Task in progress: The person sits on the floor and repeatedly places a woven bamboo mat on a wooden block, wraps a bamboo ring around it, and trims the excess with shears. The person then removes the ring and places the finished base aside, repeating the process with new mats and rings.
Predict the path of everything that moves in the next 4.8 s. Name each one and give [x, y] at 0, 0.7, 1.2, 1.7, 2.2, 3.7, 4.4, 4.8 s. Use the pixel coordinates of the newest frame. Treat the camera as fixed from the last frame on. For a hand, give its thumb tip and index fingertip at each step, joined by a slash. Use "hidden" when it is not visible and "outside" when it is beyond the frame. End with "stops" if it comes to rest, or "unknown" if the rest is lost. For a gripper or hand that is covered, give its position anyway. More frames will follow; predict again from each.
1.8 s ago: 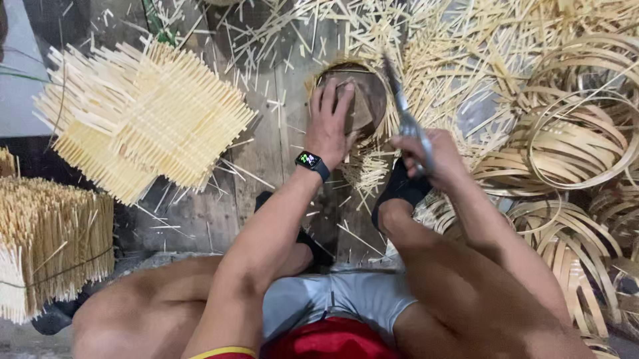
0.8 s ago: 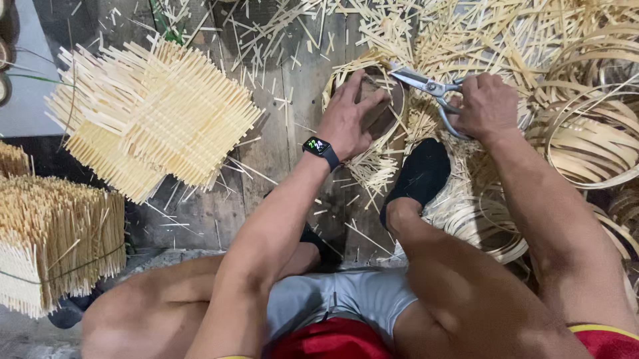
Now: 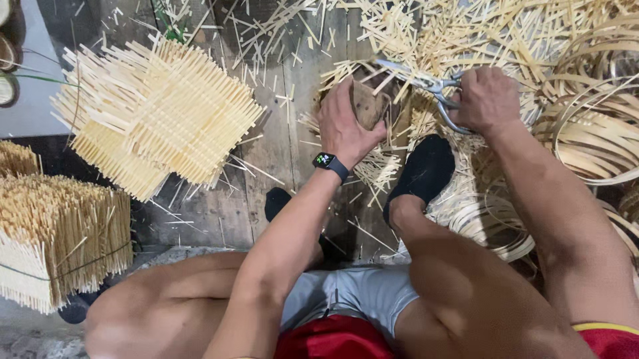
metal shears: [435, 87] [422, 83] [430, 83] [421, 81] [428, 83] [497, 46] stops
round wooden block: [363, 104] [359, 97] [361, 99] [362, 98] [367, 101] [376, 111] [365, 103] [406, 113]
round woven bamboo base: [359, 101] [355, 93] [357, 95] [360, 95] [363, 99] [376, 111] [363, 103] [358, 97]
left hand: [380, 122]/[348, 77] [378, 121]/[341, 79] [366, 131]/[356, 77] [386, 120]/[372, 79] [374, 137]/[387, 98] [342, 108]/[334, 108] [340, 113]/[335, 107] [322, 83]/[326, 78]
right hand: [450, 97]/[469, 88] [436, 101]/[461, 89] [450, 99]/[471, 84] [433, 102]/[466, 86] [436, 109]/[466, 89] [413, 114]/[415, 116] [401, 115]/[410, 110] [423, 115]/[415, 97]

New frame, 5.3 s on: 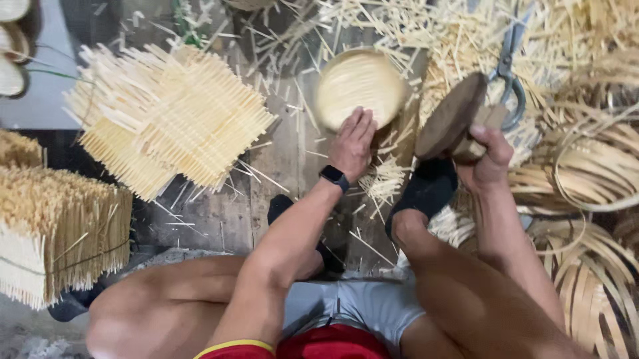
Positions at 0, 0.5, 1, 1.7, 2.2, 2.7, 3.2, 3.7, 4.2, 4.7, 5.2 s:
round wooden block: [457, 120] [442, 123] [406, 119] [367, 107] hidden hidden hidden hidden hidden hidden hidden
round woven bamboo base: [359, 91] hidden hidden hidden hidden hidden outside outside outside hidden hidden
woven bamboo mat: [203, 115] [203, 115] [203, 115] [180, 114] [360, 107] [373, 106] [376, 113] stops
thin bamboo ring: hidden hidden hidden hidden hidden hidden [624, 156] [630, 174] outside [434, 271] [387, 131]
right hand: [480, 129]/[460, 110] [464, 129]/[447, 113] [443, 118]/[414, 110] [424, 102]/[414, 109] [405, 115]/[409, 105] [417, 114]/[424, 104] [563, 197]/[578, 188] [610, 199]/[619, 199] outside [408, 191]/[417, 198] [493, 127]/[454, 132]

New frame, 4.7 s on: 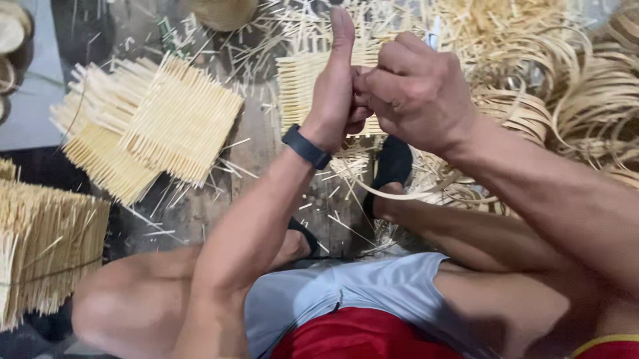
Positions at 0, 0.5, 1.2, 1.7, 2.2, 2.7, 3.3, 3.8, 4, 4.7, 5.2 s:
metal shears: [414, 69] [414, 69] [414, 69] [414, 69] [414, 69] [414, 69] [414, 69] [414, 69] [414, 69] [411, 80] [364, 100]
woven bamboo mat: [312, 90] [312, 90] [312, 90] [312, 90] [312, 90] [320, 92] [324, 86] [326, 88] [326, 63] [324, 77] [322, 84]
thin bamboo ring: [394, 150] [339, 65] [325, 89] [320, 99] [323, 103] [324, 96] [325, 93] [326, 95] [325, 67] [323, 85] [323, 92]
left hand: [333, 20]/[351, 90] [267, 54]/[290, 58] [279, 80]/[279, 80] [285, 98]/[281, 94] [289, 102]/[284, 99] [305, 70]/[301, 62] [317, 54]/[319, 57] [327, 67]/[321, 54] [326, 94]/[325, 88] [338, 110]/[314, 67] [343, 121]/[310, 79]
right hand: [362, 87]/[369, 87] [406, 35]/[385, 55] [362, 85]/[365, 81] [355, 91]/[358, 86] [358, 94]/[361, 91] [328, 116]/[333, 75] [322, 76]/[333, 72] [384, 29]/[377, 50] [436, 70]/[451, 77] [404, 101]/[405, 100] [362, 116]/[365, 127]

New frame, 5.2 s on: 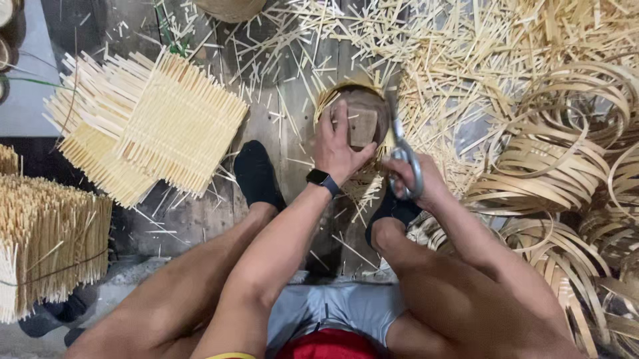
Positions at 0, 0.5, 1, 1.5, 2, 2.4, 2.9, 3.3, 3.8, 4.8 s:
metal shears: [400, 143] [413, 114] [424, 113] [414, 107] [415, 105] [424, 114] [417, 110] [416, 108] [411, 105] [411, 109]
woven bamboo mat: [353, 113] [358, 108] [362, 112] [354, 106] [364, 110] [352, 111] [354, 107] [361, 107] [366, 109] [365, 111]
left hand: [373, 148]/[340, 98] [379, 136]/[348, 93] [360, 147]/[367, 93] [373, 134]/[331, 90] [359, 144]/[364, 91] [376, 129]/[334, 92] [376, 132]/[333, 92] [363, 151]/[359, 91] [371, 143]/[357, 89] [359, 148]/[377, 103]
right hand: [395, 151]/[396, 164] [424, 136]/[444, 125] [431, 127]/[451, 119] [423, 123]/[445, 110] [425, 123]/[448, 111] [428, 134]/[459, 116] [432, 121]/[447, 112] [429, 123]/[448, 115] [425, 122]/[442, 109] [426, 122]/[440, 117]

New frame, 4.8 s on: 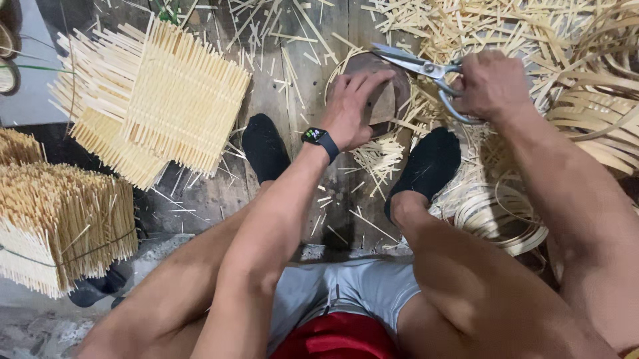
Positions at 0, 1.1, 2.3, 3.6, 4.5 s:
metal shears: [435, 72] [436, 84] [447, 94] [491, 42] [491, 42]
round wooden block: [373, 94] [372, 96] [377, 100] [382, 107] [380, 100]
woven bamboo mat: [369, 92] [370, 95] [375, 99] [381, 108] [374, 100]
thin bamboo ring: [369, 92] [370, 95] [375, 99] [381, 108] [374, 100]
left hand: [371, 128]/[389, 74] [385, 129]/[372, 67] [392, 127]/[364, 75] [347, 112]/[343, 106] [353, 119]/[351, 115]
right hand: [454, 86]/[473, 78] [449, 105]/[478, 87] [457, 114]/[478, 110] [462, 83]/[466, 78] [412, 111]/[416, 110]

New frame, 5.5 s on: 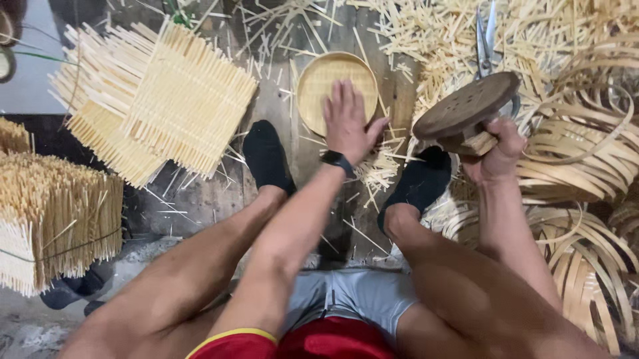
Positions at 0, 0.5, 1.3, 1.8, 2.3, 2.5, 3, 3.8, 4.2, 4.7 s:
round wooden block: [466, 112] [440, 123] [385, 103] [362, 93] [352, 93] hidden hidden hidden hidden hidden
woven bamboo mat: [336, 93] outside hidden hidden hidden hidden hidden hidden hidden hidden
woven bamboo mat: [190, 99] [190, 99] [190, 99] [179, 93] [244, 67] [350, 100] [372, 94] [419, 131] stops
thin bamboo ring: [336, 93] outside hidden hidden hidden hidden hidden hidden hidden hidden
thin bamboo ring: hidden hidden hidden hidden hidden hidden hidden outside outside [466, 253]
left hand: [375, 115]/[352, 91] outside [347, 90]/[344, 88] [226, 122]/[196, 92] [268, 108]/[260, 108] [356, 150]/[368, 128] [325, 105]/[315, 93] [310, 65]/[277, 36] [506, 124]/[508, 111] [429, 142]/[452, 132]
right hand: [493, 122]/[478, 110] [464, 130]/[450, 113] [418, 99]/[394, 86] [402, 111]/[396, 115] [426, 95]/[404, 98] [405, 105]/[402, 92] [405, 112]/[408, 98] outside outside [476, 234]/[524, 220]

